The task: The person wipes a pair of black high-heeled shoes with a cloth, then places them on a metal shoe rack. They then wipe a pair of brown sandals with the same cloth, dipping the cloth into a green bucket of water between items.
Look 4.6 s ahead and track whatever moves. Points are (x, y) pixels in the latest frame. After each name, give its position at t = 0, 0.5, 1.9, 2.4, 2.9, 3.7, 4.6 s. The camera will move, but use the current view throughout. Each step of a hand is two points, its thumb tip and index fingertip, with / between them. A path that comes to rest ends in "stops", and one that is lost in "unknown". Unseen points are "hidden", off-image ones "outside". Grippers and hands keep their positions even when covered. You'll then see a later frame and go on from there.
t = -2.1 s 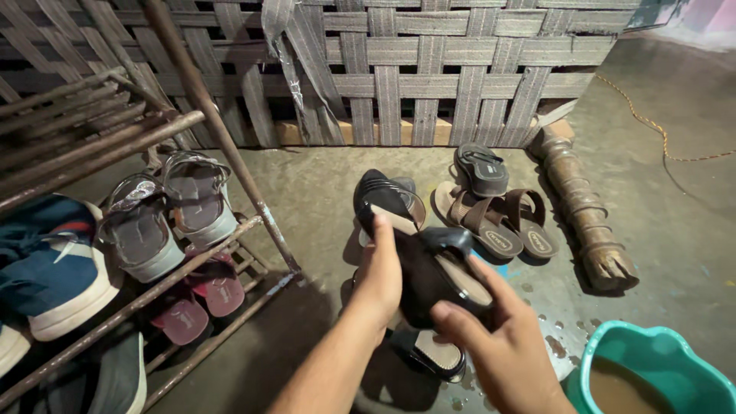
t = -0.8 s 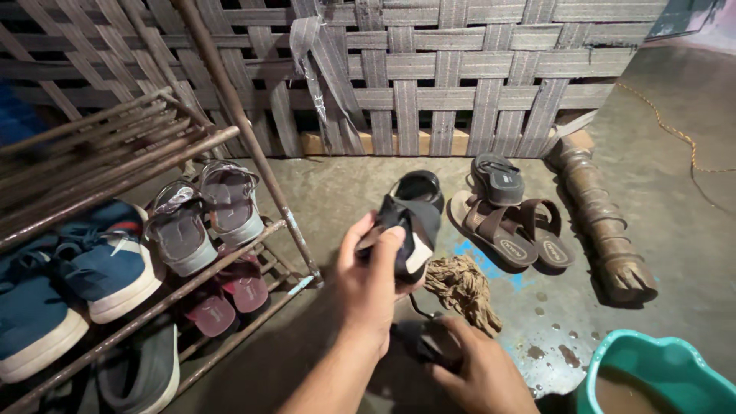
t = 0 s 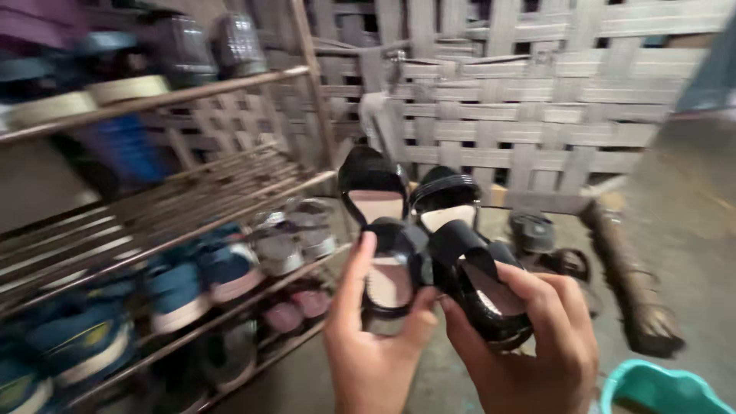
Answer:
black high-heeled shoe: (382, 230) (54, 291) outside outside outside outside hidden
black high-heeled shoe: (465, 251) (172, 282) outside outside outside outside hidden
left hand: (433, 295)/(368, 235) (147, 343)/(35, 292) outside outside outside outside (476, 286)/(461, 251)
right hand: (455, 305)/(506, 269) (176, 346)/(205, 290) outside outside outside outside/(17, 211) (535, 339)/(554, 303)

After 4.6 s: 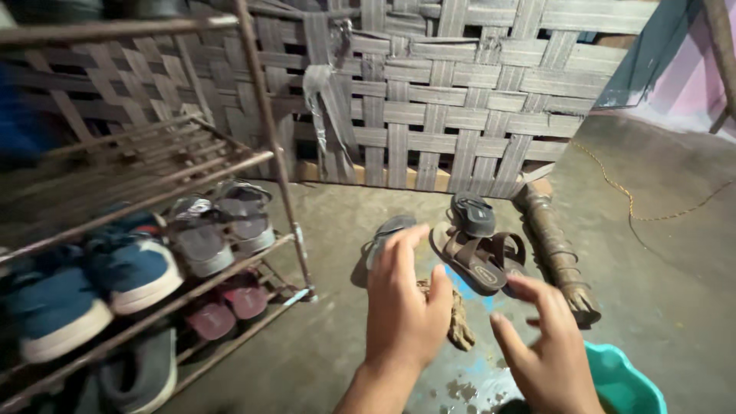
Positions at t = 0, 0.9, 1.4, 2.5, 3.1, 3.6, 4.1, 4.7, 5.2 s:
brown strappy sandal: (467, 260) (467, 260) (452, 229) (454, 238) (450, 257) (386, 377) (370, 368) stops
brown strappy sandal: (508, 255) (506, 234) (498, 244) (496, 295) (509, 310) (455, 373) (421, 385) stops
tan cloth: (457, 316) (457, 316) (457, 316) (457, 316) (457, 316) (457, 316) (457, 316) (424, 289) (492, 277)
left hand: (439, 272)/(421, 231) (471, 231)/(463, 216) (474, 248)/(467, 231) (455, 259)/(444, 254) (431, 259)/(423, 255) (362, 369)/(347, 359) (352, 368)/(339, 355) (370, 334)/(355, 335) (384, 318)/(376, 317)
right hand: (495, 321)/(512, 280) (481, 254)/(487, 241) (478, 251)/(508, 231) (472, 258)/(488, 257) (466, 253)/(473, 256) outside/(430, 369) outside/(423, 351) (422, 333)/(427, 293) (525, 275)/(515, 291)

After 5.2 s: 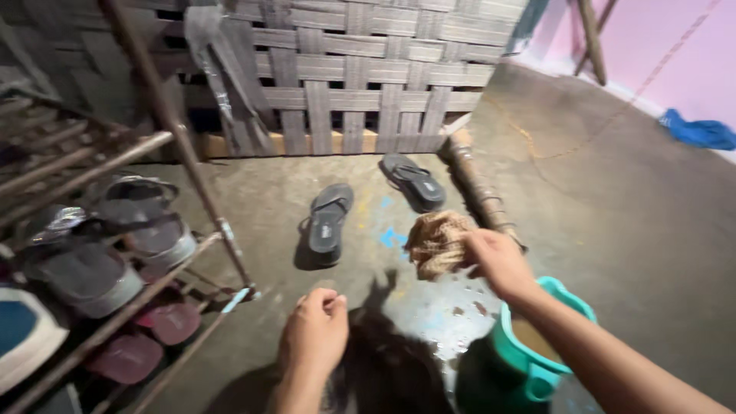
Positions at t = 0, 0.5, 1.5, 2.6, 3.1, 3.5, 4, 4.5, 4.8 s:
tan cloth: (438, 243) (541, 316) (559, 321) (561, 318) (522, 332) (545, 309) (572, 278) (562, 276) (553, 270)
left hand: (339, 297)/(331, 297) (487, 312)/(480, 287) (506, 260)/(503, 293) (538, 291)/(535, 280) (518, 270)/(515, 286) (513, 280)/(513, 269) (551, 295)/(537, 286) (548, 280)/(538, 271) (542, 270)/(542, 257)
right hand: (467, 238)/(459, 253) (541, 301)/(551, 304) (552, 315)/(551, 301) (555, 313)/(542, 310) (503, 331)/(500, 324) (544, 274)/(547, 286) (592, 246)/(580, 247) (535, 334)/(520, 310) (538, 308)/(526, 306)

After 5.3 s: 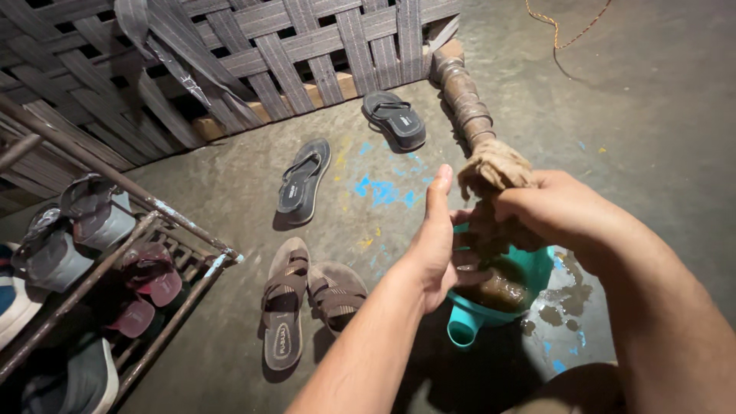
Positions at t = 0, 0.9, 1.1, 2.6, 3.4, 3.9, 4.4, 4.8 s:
tan cloth: (497, 184) (474, 204) (484, 200) (537, 233) (547, 223) (541, 225) (527, 226) (522, 232)
left hand: (442, 169)/(490, 213) (459, 191)/(455, 174) (468, 182)/(466, 163) (523, 182)/(513, 197) (530, 194)/(506, 170) (528, 196)/(488, 184) (509, 169)/(454, 162) (506, 165)/(460, 151)
right hand: (499, 206)/(494, 220) (512, 200)/(495, 220) (508, 202)/(485, 201) (538, 214)/(505, 198) (533, 202)/(496, 184) (531, 190)/(497, 182) (538, 189)/(483, 170) (545, 195)/(481, 176)

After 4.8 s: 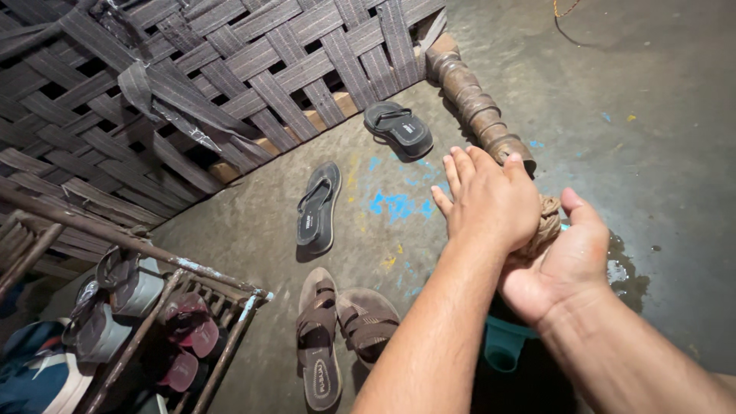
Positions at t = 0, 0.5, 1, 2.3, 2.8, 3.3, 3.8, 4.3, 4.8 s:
tan cloth: (545, 224) (571, 228) hidden (574, 210) (577, 210) (580, 210) (584, 210) (530, 215) (569, 206)
left hand: (514, 155)/(464, 147) (547, 187)/(497, 166) (558, 201)/(502, 172) (534, 167)/(527, 191) (543, 163)/(531, 191) (545, 167)/(533, 194) (572, 158)/(559, 198) (475, 151)/(500, 168) (544, 146)/(536, 133)
right hand: (562, 183)/(489, 172) (555, 196)/(506, 184) (563, 203)/(519, 188) (564, 198)/(536, 191) (566, 192)/(537, 182) (573, 184)/(539, 171) (579, 188)/(533, 180) (551, 183)/(543, 182) (562, 175)/(518, 171)

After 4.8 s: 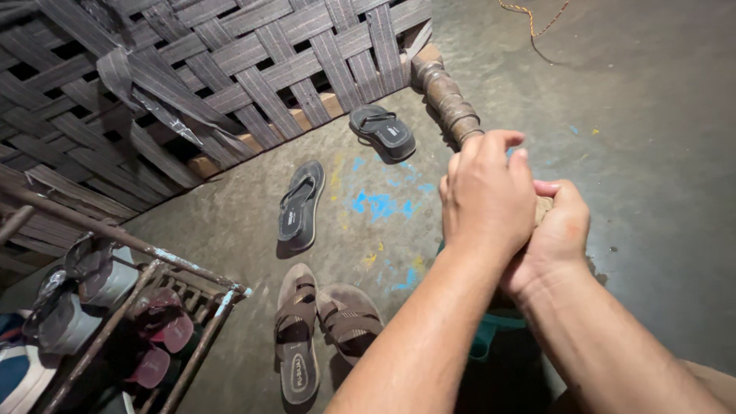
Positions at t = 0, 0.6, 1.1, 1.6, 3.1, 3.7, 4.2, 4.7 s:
tan cloth: (542, 209) hidden hidden hidden hidden (518, 153) (531, 179) hidden
left hand: (519, 153)/(513, 141) (547, 137)/(522, 154) (548, 152)/(535, 193) (559, 158)/(540, 191) (546, 156)/(531, 188) (470, 94)/(465, 115) (464, 87)/(475, 113) (592, 101)/(572, 156)
right hand: (535, 180)/(496, 176) (576, 176)/(549, 178) (583, 187)/(557, 198) (573, 164)/(542, 183) (560, 161)/(531, 183) (539, 138)/(523, 135) (541, 127)/(550, 133) (591, 128)/(534, 152)

